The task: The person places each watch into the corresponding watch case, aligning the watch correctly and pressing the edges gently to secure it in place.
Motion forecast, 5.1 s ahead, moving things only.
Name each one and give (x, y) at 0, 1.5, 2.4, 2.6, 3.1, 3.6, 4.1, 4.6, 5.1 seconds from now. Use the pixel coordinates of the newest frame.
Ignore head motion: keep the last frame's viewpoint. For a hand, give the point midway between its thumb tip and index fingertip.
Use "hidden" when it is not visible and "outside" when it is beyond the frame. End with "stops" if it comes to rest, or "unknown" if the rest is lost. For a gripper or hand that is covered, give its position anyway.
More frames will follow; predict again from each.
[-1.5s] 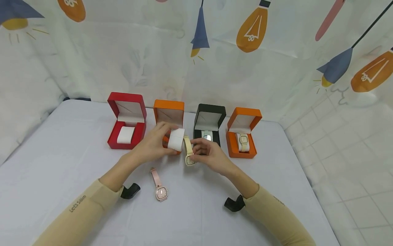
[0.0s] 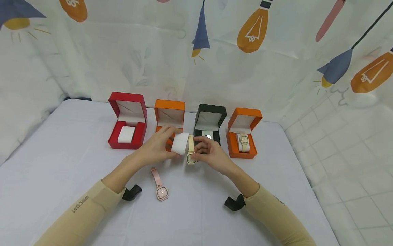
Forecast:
cream-strapped gold watch: (191, 157) (192, 156) (194, 155) (193, 156) (192, 156) (191, 157) (192, 156) (193, 153) (194, 149)
left hand: (174, 145) (175, 146) (176, 148) (177, 149) (179, 151) (179, 152) (179, 151) (179, 147) (180, 144)

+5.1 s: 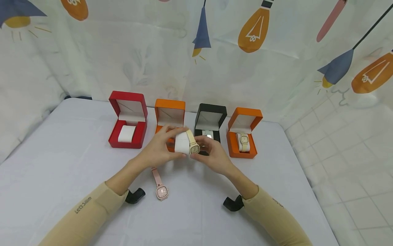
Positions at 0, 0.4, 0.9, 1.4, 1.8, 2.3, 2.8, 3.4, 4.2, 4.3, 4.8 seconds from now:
cream-strapped gold watch: (194, 148) (194, 148) (195, 146) (198, 146) (198, 145) (199, 145) stops
right hand: (184, 149) (184, 149) (185, 148) (187, 146) (188, 146) (188, 146) (189, 146) stops

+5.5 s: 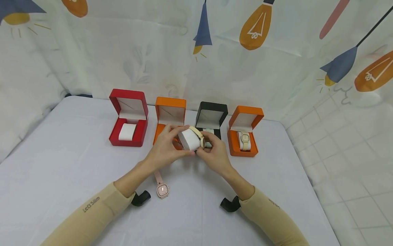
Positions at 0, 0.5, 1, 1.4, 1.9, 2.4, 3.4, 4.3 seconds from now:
cream-strapped gold watch: (202, 141) (201, 141) (200, 143) (197, 147) (196, 149) stops
right hand: (192, 141) (191, 141) (193, 142) (191, 146) (190, 149) (192, 148) stops

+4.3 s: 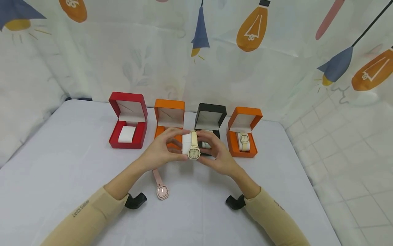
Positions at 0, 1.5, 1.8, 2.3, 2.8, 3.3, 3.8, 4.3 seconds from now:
cream-strapped gold watch: (194, 152) (194, 152) (194, 152) (195, 153) (194, 149) (194, 149) (190, 147) (183, 143)
left hand: (182, 146) (183, 146) (184, 147) (184, 148) (186, 148) (185, 147) (181, 147) (174, 142)
right hand: (191, 147) (188, 153) (188, 153) (187, 155) (186, 150) (186, 149) (188, 148) (191, 152)

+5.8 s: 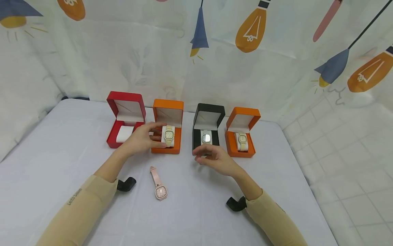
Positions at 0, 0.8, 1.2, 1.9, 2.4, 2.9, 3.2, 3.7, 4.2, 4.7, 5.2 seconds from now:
left hand: (159, 135) (157, 136) (157, 136) (158, 137) (157, 133) (158, 123) (160, 117) (160, 110) (161, 113) (162, 112) (161, 106)

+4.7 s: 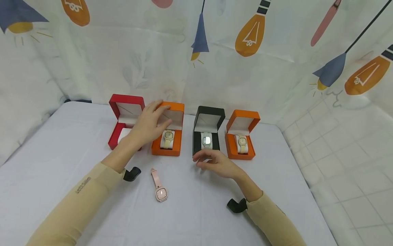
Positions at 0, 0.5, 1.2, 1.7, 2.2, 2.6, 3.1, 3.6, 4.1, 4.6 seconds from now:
left hand: (163, 114) (162, 108) (161, 105) (161, 108) (160, 111) (159, 115) (159, 118) (159, 120) stops
right hand: (189, 163) (190, 164) (190, 165) (189, 164) (189, 165) (190, 164) (187, 163) (184, 157) (182, 152) (180, 150)

